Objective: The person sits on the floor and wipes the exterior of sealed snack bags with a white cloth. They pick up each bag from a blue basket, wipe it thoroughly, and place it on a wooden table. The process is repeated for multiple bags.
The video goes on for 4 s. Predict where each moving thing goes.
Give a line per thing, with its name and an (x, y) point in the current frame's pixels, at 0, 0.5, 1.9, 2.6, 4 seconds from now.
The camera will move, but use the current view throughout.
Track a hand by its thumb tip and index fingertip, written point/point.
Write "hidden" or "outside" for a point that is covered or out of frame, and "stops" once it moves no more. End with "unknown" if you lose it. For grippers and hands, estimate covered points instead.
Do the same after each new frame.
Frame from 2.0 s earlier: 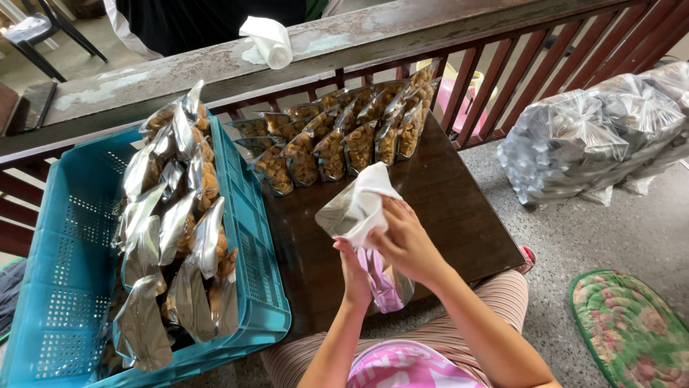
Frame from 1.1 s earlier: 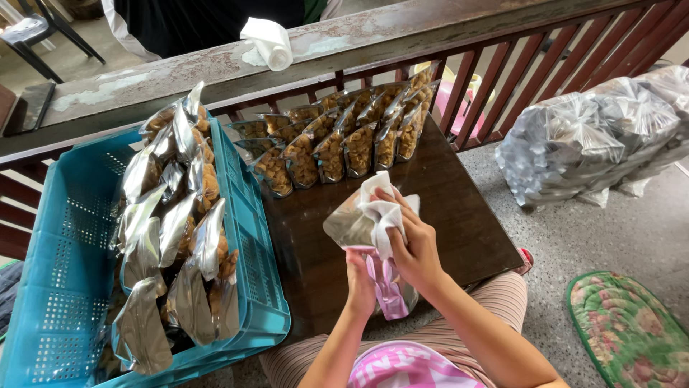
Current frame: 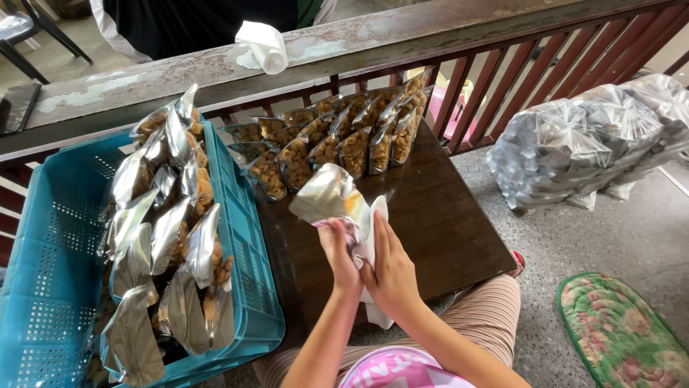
white cloth: (371, 246) (394, 262) (404, 279) (424, 228) (377, 236)
silver snack bag: (338, 216) (351, 227) (366, 207) (447, 145) (417, 133)
left hand: (330, 221)/(341, 220) (308, 212)/(333, 192) (350, 203)/(349, 201) (433, 156)/(426, 159) (374, 188)/(375, 183)
right hand: (365, 260)/(381, 213) (395, 251)/(387, 238) (415, 257)/(414, 238) (442, 158)/(454, 143) (421, 231)/(404, 216)

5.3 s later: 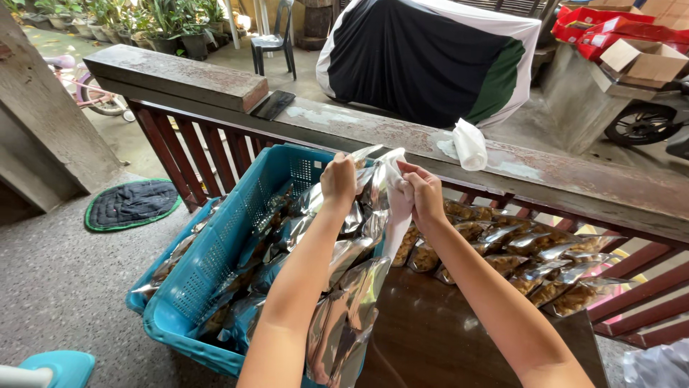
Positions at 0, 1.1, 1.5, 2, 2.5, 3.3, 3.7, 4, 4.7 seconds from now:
white cloth: (398, 205) outside outside outside outside outside outside outside outside
silver snack bag: (364, 172) outside outside outside outside outside outside outside outside
left hand: (349, 166)/(349, 168) (511, 379)/(504, 370) outside outside outside outside outside outside outside
right hand: (405, 172)/(395, 160) outside outside outside outside outside outside outside outside

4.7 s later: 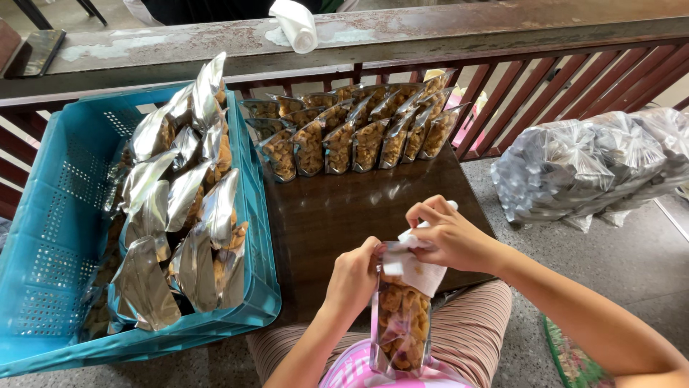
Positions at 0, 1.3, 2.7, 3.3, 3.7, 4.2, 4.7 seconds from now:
white cloth: (418, 264) (411, 259) (379, 221) (372, 247) (405, 241) (383, 214) (363, 245)
silver snack bag: (402, 310) (388, 257) (351, 222) (337, 217) (373, 209) (377, 235) (339, 203)
left hand: (379, 250)/(380, 249) (368, 195)/(363, 195) (336, 232)/(364, 215) (315, 204)/(324, 192) (335, 192)/(337, 193) (342, 213)/(381, 201) (306, 192)/(319, 184)
right hand: (418, 260)/(414, 245) (407, 232)/(403, 220) (367, 248)/(376, 215) (366, 266)/(387, 228) (407, 249)/(407, 236) (363, 241)/(371, 205) (356, 261)/(374, 230)

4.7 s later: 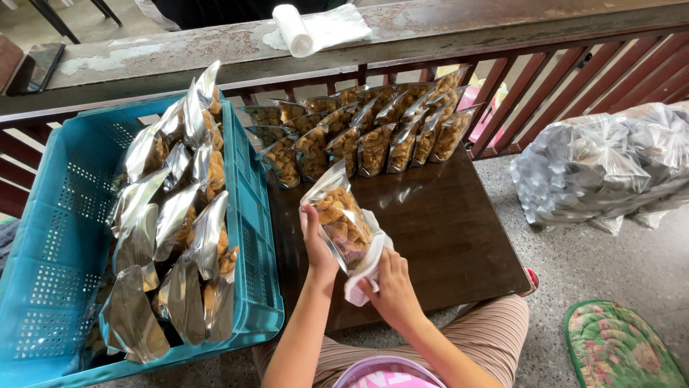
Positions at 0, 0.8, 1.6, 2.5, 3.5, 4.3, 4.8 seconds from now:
white cloth: (368, 264) (335, 227) (337, 220) (331, 233) (295, 186) (434, 303) (416, 257)
silver snack bag: (341, 221) (288, 173) (282, 183) stops
silver snack bag: (145, 153) (145, 153) (145, 153) (150, 152) (202, 188) (380, 332) (381, 339)
left hand: (306, 211)/(321, 200) (281, 177)/(275, 173) (316, 198)/(313, 194) (163, 149)/(160, 145) (145, 144)/(122, 146) (382, 256)/(382, 262) (379, 274)/(383, 267)
right hand: (360, 280)/(380, 247) (298, 193)/(298, 164) (331, 220)/(334, 206) (325, 192)/(308, 189) (289, 125)/(279, 122) (440, 274)/(436, 264) (407, 296)/(397, 271)

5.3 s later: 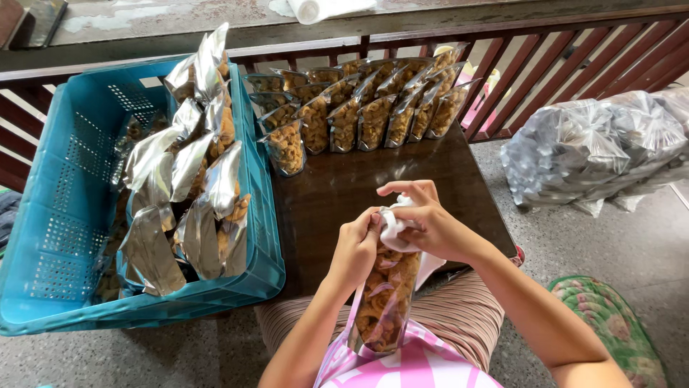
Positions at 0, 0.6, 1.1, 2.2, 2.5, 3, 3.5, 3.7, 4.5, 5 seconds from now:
white cloth: (404, 232) (401, 227) (416, 226) (393, 214) (421, 225) (424, 216) (446, 190) (420, 198) (392, 200) (389, 215)
silver snack bag: (385, 289) (385, 291) (379, 288) (393, 286) (387, 282) (386, 267) (408, 224) (384, 223) (377, 221) (373, 219)
left hand: (380, 216)/(393, 214) (381, 220)/(395, 210) (367, 219)/(374, 218) (370, 233)/(381, 219) (372, 218)/(370, 221) (367, 197)/(369, 203) (406, 207)/(388, 181) (395, 200)/(376, 181) (369, 208)/(380, 193) (354, 231)/(363, 196)
right hand: (395, 243)/(385, 224) (396, 249)/(386, 224) (421, 238)/(414, 223) (411, 228)/(395, 215) (433, 235)/(424, 219) (430, 216)/(429, 208) (449, 188)/(436, 181) (437, 209)/(418, 191) (387, 232)/(384, 193) (392, 206)/(387, 182)

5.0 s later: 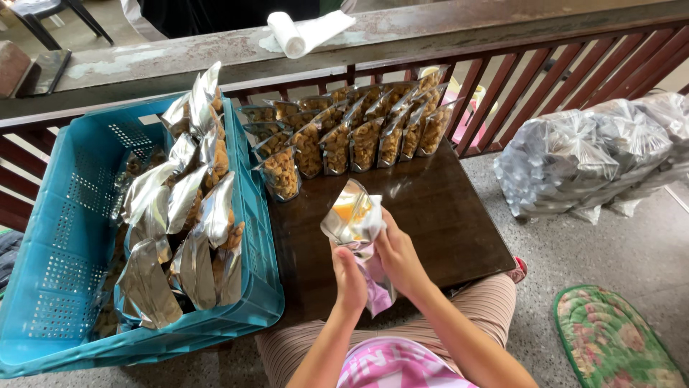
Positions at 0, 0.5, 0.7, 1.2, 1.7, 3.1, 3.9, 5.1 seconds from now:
white cloth: (372, 232) (381, 230) (370, 252) (393, 261) (389, 256) (387, 293) (371, 291) (339, 250)
silver snack bag: (358, 237) (355, 224) (327, 211) (341, 215) (345, 217) (359, 218) (349, 204) (300, 164)
left hand: (337, 249)/(348, 215) (343, 226)/(351, 208) (300, 203)/(309, 193) (290, 209)/(314, 187) (303, 213)/(342, 199) (333, 228)/(361, 210) (324, 196)/(338, 182) (296, 167)/(298, 177)
right hand: (374, 223)/(370, 201) (363, 243)/(389, 201) (361, 266)/(383, 225) (404, 243)/(384, 236) (369, 301)/(356, 273) (376, 222)/(383, 191) (366, 245)/(377, 220) (299, 192)/(312, 154)

